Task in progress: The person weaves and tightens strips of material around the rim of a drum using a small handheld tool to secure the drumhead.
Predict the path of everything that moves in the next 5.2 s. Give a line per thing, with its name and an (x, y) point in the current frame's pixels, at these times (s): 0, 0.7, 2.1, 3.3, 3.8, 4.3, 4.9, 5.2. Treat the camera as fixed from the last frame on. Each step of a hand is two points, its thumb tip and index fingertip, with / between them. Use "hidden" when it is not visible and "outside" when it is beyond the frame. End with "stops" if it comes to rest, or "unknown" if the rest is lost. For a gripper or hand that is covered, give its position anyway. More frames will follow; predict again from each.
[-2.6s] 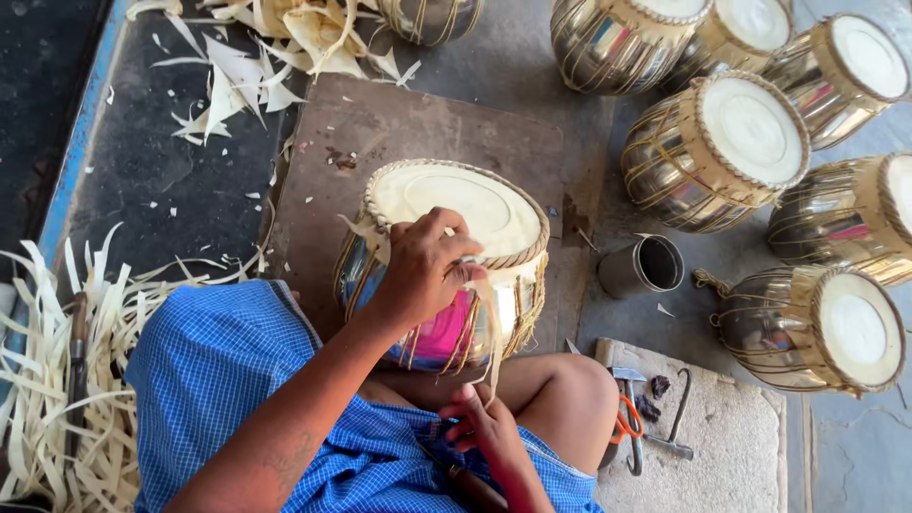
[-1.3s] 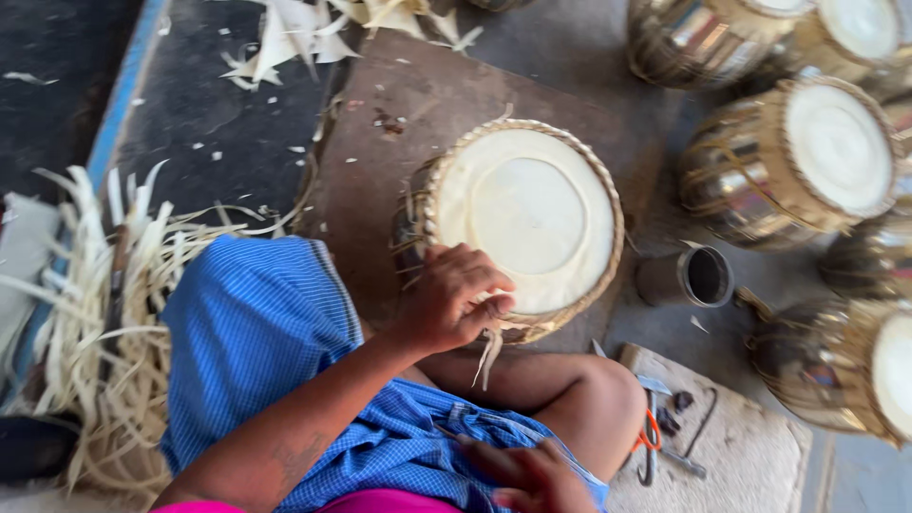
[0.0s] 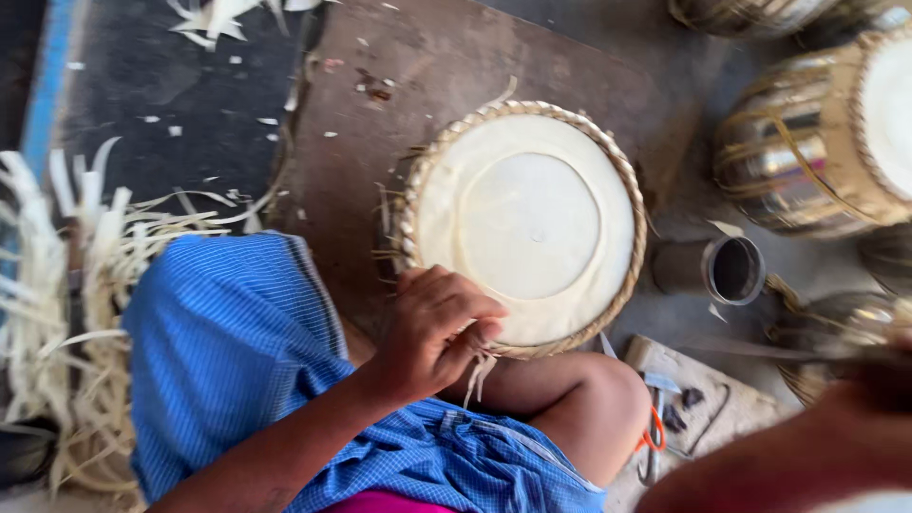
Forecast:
awl with dark wooden handle: hidden (593, 296) (524, 281) (524, 281) (516, 257) (518, 273) (509, 269) (534, 289)
pale rawhide strip: (480, 373) hidden (466, 351) (443, 365) (445, 369) (446, 372) (451, 374) (456, 375)
left hand: (500, 326)/(498, 315) (500, 313)/(507, 281) (471, 352)/(460, 345) (448, 355)/(456, 349) (440, 347)/(445, 338) (439, 343)/(442, 334) (449, 345)/(454, 338) (456, 341)/(440, 331)

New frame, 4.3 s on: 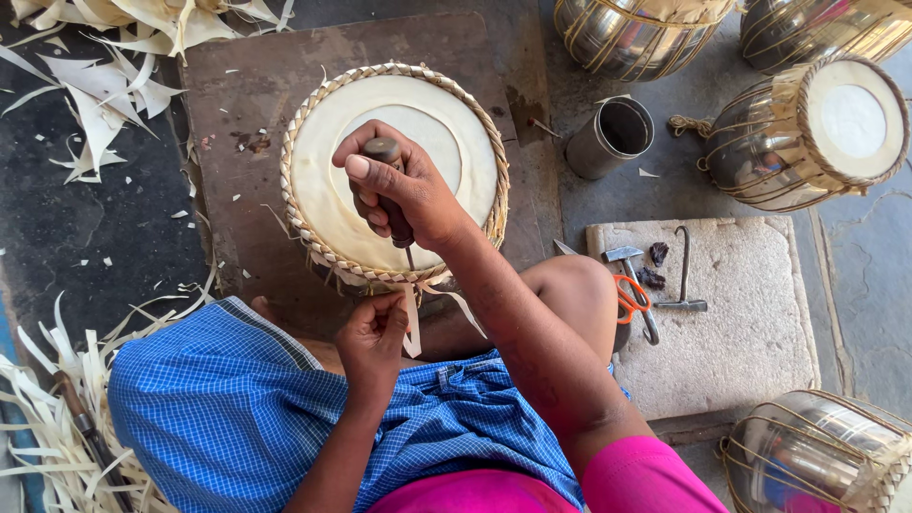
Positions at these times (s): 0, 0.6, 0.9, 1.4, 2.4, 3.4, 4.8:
awl with dark wooden handle: (392, 197) (388, 198) (407, 201) (409, 198) (450, 411) (450, 411) (453, 445)
pale rawhide strip: (412, 321) (413, 318) (415, 315) (421, 318) (424, 290) (472, 287) (491, 198)
left hand: (404, 305)/(405, 297) (412, 302)/(413, 293) (413, 294)/(395, 293) (411, 287)/(406, 264) (416, 274)/(412, 258) (431, 284)/(417, 278) (423, 274)/(401, 256)
right hand: (355, 160)/(344, 162) (350, 162)/(344, 165) (393, 164)/(367, 170) (386, 207)/(410, 166) (448, 283)/(454, 257) (440, 258)/(441, 251) (473, 444)/(456, 423)

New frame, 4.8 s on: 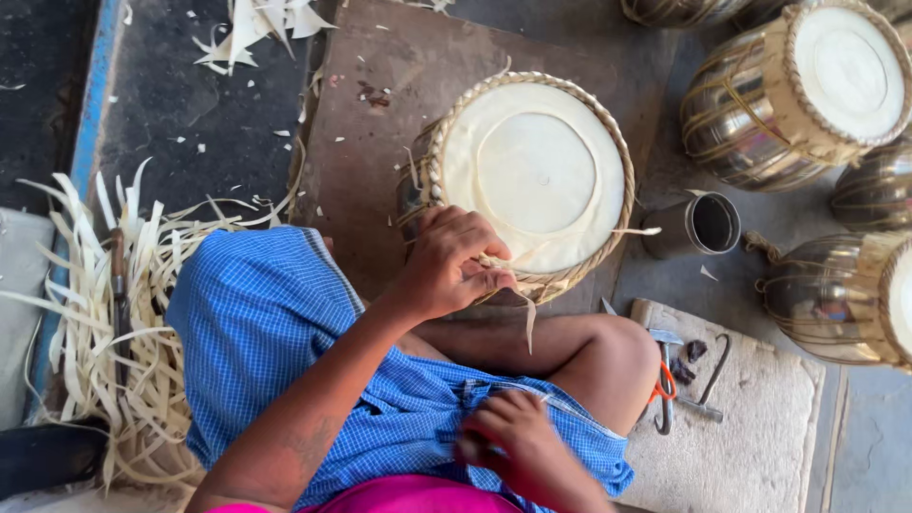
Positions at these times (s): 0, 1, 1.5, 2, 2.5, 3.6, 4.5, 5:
metal drum with cream head and braided rim: (523, 190) (532, 175) (527, 175) (517, 176) (518, 178) (525, 195) (509, 228) (509, 226)
awl with dark wooden handle: (477, 450) (742, 221) (812, 277) (600, 153) (533, 105) (550, 181) (525, 230) (525, 230)
pale rawhide strip: (530, 319) (530, 319) (530, 319) (530, 319) (530, 319) (530, 319) (456, 383) (472, 336)
left hand: (517, 282)/(501, 258) (512, 273)/(496, 264) (519, 265)/(504, 258) (523, 255)/(513, 244) (506, 234)/(506, 209) (505, 198)/(508, 182) (489, 271)/(485, 239) (486, 338)/(477, 345)
right hand: (479, 456)/(470, 431) (732, 217)/(759, 203) (900, 262)/(893, 237) (682, 167)/(683, 156) (604, 130)/(582, 154) (604, 138)/(578, 137) (458, 356)/(467, 356) (462, 383)/(458, 386)

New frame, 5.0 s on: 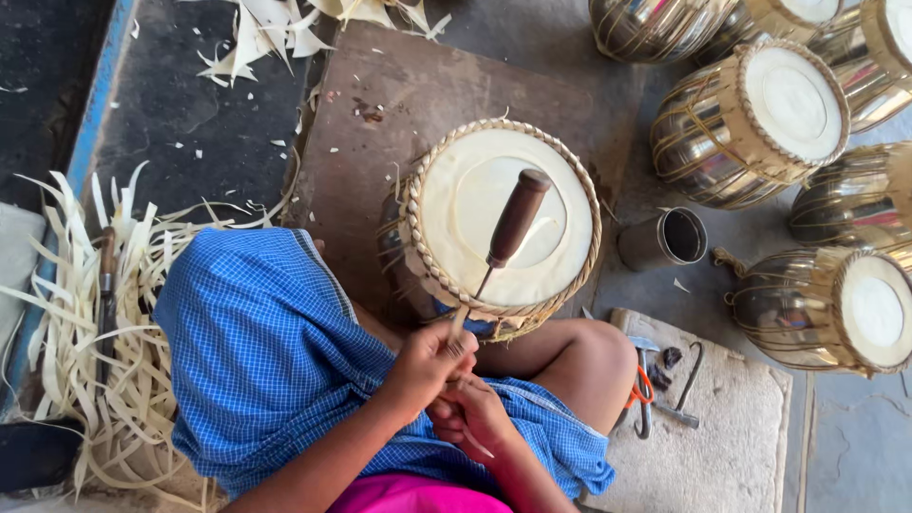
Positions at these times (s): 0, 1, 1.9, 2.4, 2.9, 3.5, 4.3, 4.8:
awl with dark wooden handle: (513, 224) (513, 224) (490, 218) (491, 218) (511, 244) (495, 318) (473, 418) (473, 418)
pale rawhide strip: (459, 335) (443, 359) (442, 344) (446, 341) (454, 337) (457, 333) (472, 325) (599, 277)
left hand: (473, 335)/(463, 343) (463, 371)/(474, 358) (439, 325)/(438, 320) (455, 327)/(447, 324) (453, 318)/(456, 300) (467, 317)/(496, 300) (470, 323)/(490, 285) (471, 324)/(494, 292)
right hand: (449, 382)/(445, 385) (474, 383)/(472, 371) (486, 176)/(489, 160) (487, 175)/(492, 157) (530, 197)/(531, 195) (559, 409)/(538, 355) (507, 303)/(519, 307) (571, 301)/(584, 290)

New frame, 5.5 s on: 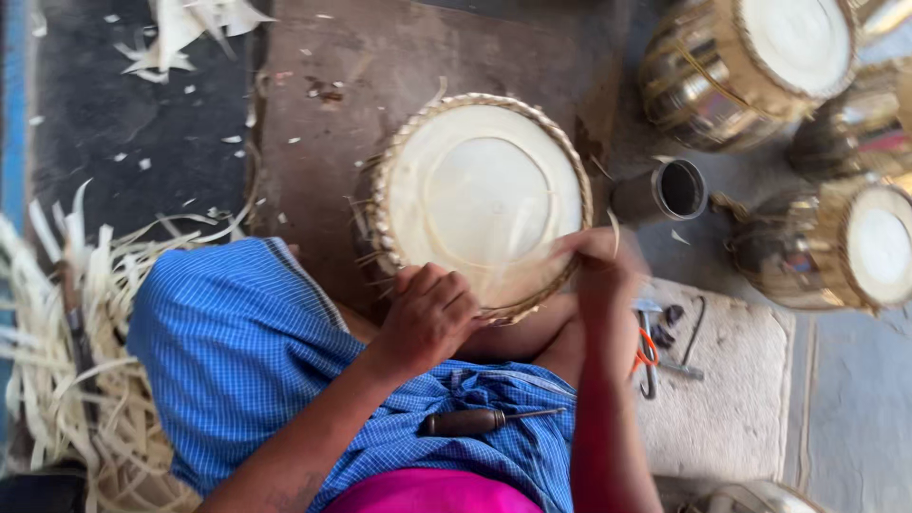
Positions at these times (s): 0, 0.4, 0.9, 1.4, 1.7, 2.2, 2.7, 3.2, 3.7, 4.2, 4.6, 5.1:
awl with dark wooden handle: (475, 422) (467, 423) (455, 425) (609, 247) (598, 229) (573, 200) (605, 288) (620, 340) (607, 363) (557, 417) (515, 386) (501, 400)
pale rawhide strip: (510, 235) (510, 235) (510, 235) (510, 235) (510, 235) (510, 235) (510, 235) (510, 235) (510, 235) (510, 235) (510, 235) (534, 272)
pale rawhide strip: (570, 254) (514, 228) stops
left hand: (486, 322)/(477, 310) (484, 321)/(474, 310) (478, 327)/(477, 309) (476, 331)/(479, 320) (470, 332)/(479, 322) (482, 340)/(480, 324) (482, 342)/(477, 331) (482, 346)/(478, 329) (482, 347)/(477, 329) (499, 332)/(495, 319) (498, 315)/(495, 301) (503, 276)/(499, 270)
right hand: (586, 247)/(575, 248) (490, 419)/(481, 398) (469, 461)/(449, 418) (696, 249)/(714, 222) (684, 236)/(703, 210) (683, 193)/(620, 195) (734, 293)/(669, 303) (653, 369)/(620, 336) (624, 403)/(593, 353) (548, 454)/(559, 401) (515, 412)/(520, 363) (572, 339)/(531, 338)

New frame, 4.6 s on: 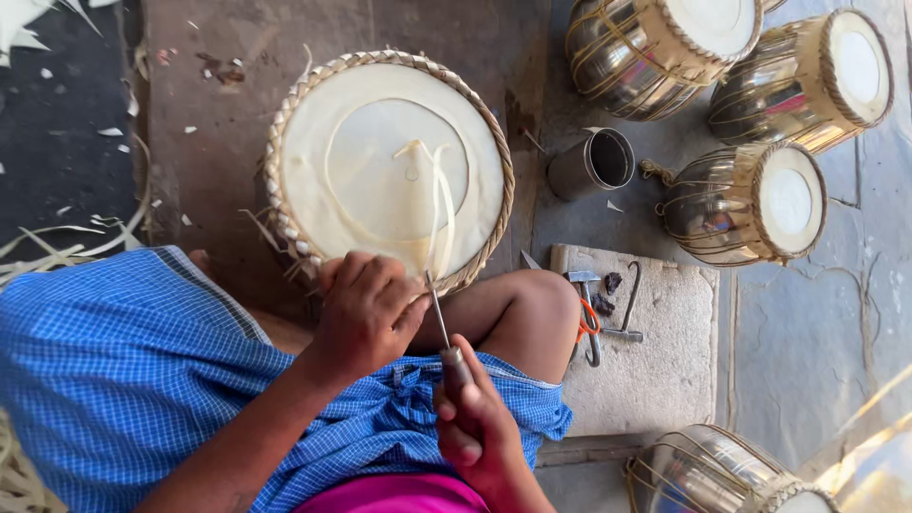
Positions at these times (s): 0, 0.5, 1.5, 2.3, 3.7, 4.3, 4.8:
metal drum with cream head and braided rim: (388, 177) (394, 191) (394, 191) (394, 191) (399, 182) (402, 196) (407, 187)
awl with dark wooden handle: (456, 373) (443, 389) hidden (433, 371) (456, 435) (456, 435) (464, 435)
pale rawhide strip: (449, 214) (456, 256) (438, 311) (410, 252) (421, 307) (411, 329) (442, 340)
left hand: (428, 304)/(423, 290) (429, 263)/(424, 257) (432, 339)/(426, 335) (397, 281)/(384, 285) (403, 297)/(403, 292) (403, 324)/(394, 292) (418, 312)/(411, 286)
right hand: (458, 400)/(462, 348) (509, 319)/(470, 322) (448, 360)/(448, 347) (419, 368)/(409, 332) (454, 305)/(427, 321) (439, 355)/(426, 375) (478, 458)/(476, 416)

